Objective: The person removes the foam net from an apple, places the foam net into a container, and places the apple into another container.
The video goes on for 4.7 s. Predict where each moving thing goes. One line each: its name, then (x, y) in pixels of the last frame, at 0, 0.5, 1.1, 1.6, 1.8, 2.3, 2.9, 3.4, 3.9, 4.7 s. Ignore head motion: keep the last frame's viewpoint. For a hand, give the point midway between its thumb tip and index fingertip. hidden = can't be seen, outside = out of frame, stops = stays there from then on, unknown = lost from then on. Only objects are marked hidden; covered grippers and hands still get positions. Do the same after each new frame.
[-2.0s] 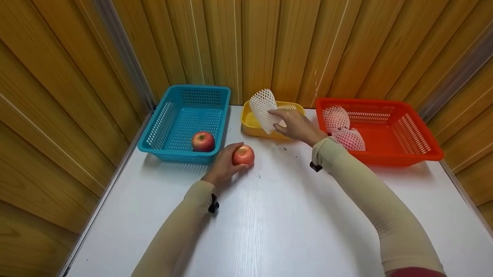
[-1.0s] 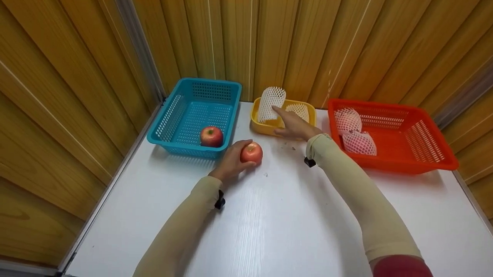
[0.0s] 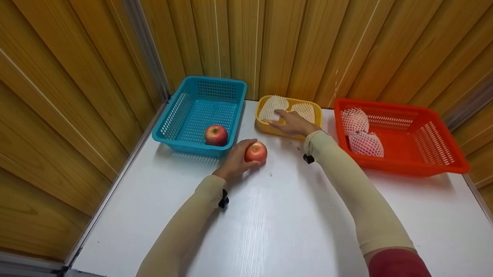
red apple: (257, 153) (256, 153) (256, 153) (256, 153) (257, 153) (259, 153) (261, 155) (263, 149) (258, 134) (225, 112)
left hand: (263, 153) (263, 153) (263, 153) (263, 153) (263, 153) (263, 155) (266, 155) (271, 152) (267, 136) (234, 116)
right hand: (276, 119) (280, 117) (280, 120) (279, 120) (279, 119) (282, 119) (283, 121) (279, 120) (276, 123) (263, 126)

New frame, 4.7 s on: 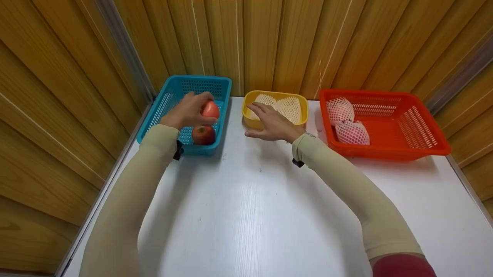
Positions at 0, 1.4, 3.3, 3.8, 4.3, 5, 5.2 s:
red apple: (210, 111) (183, 120) hidden hidden (186, 135) stops
left hand: (219, 114) (192, 119) unknown

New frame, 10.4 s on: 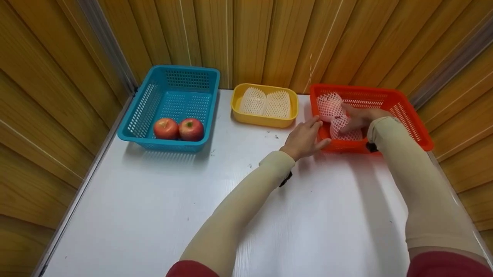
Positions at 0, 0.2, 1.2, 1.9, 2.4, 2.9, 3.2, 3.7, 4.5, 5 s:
apple wrapped in white foam net: (344, 125) (345, 124) (359, 118) (362, 113) (364, 110) (368, 109) (368, 107) stops
left hand: (331, 135) (331, 134) (331, 135) (331, 134) (331, 134) (331, 134) (331, 134) (327, 132) (306, 130) (290, 127)
right hand: (343, 119) (343, 119) (356, 115) (360, 111) (365, 109) (370, 109) stops

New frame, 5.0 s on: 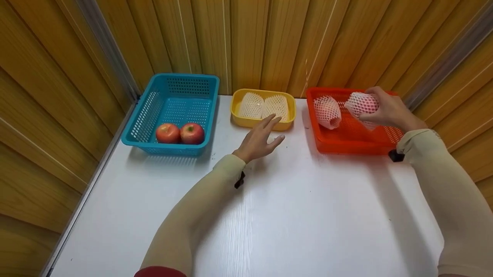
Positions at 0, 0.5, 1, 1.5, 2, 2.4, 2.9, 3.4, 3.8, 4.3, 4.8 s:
apple wrapped in white foam net: (363, 106) (361, 107) (354, 108) (352, 112) (348, 113) (343, 113) (335, 113) (321, 116) (311, 117) (300, 120) (287, 126)
left hand: (287, 129) (268, 129) (258, 131) (251, 133) (250, 134) (248, 136) (247, 138) stops
right hand: (365, 108) (364, 108) (358, 109) (354, 112) (351, 114) (345, 115) (338, 116) (324, 117) (313, 120) (302, 124) (291, 129)

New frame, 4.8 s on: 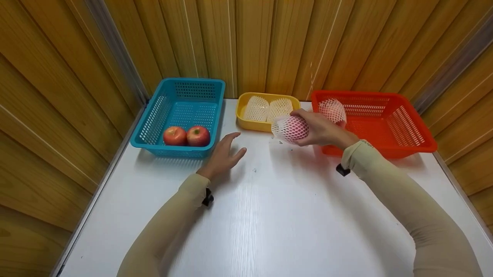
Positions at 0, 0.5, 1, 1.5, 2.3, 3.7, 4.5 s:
apple wrapped in white foam net: (292, 129) (282, 134) (271, 141) (263, 146) (259, 151) (266, 148) (269, 148)
right hand: (296, 132) (285, 137) (275, 143) (268, 148) (265, 153) (272, 151) (276, 148)

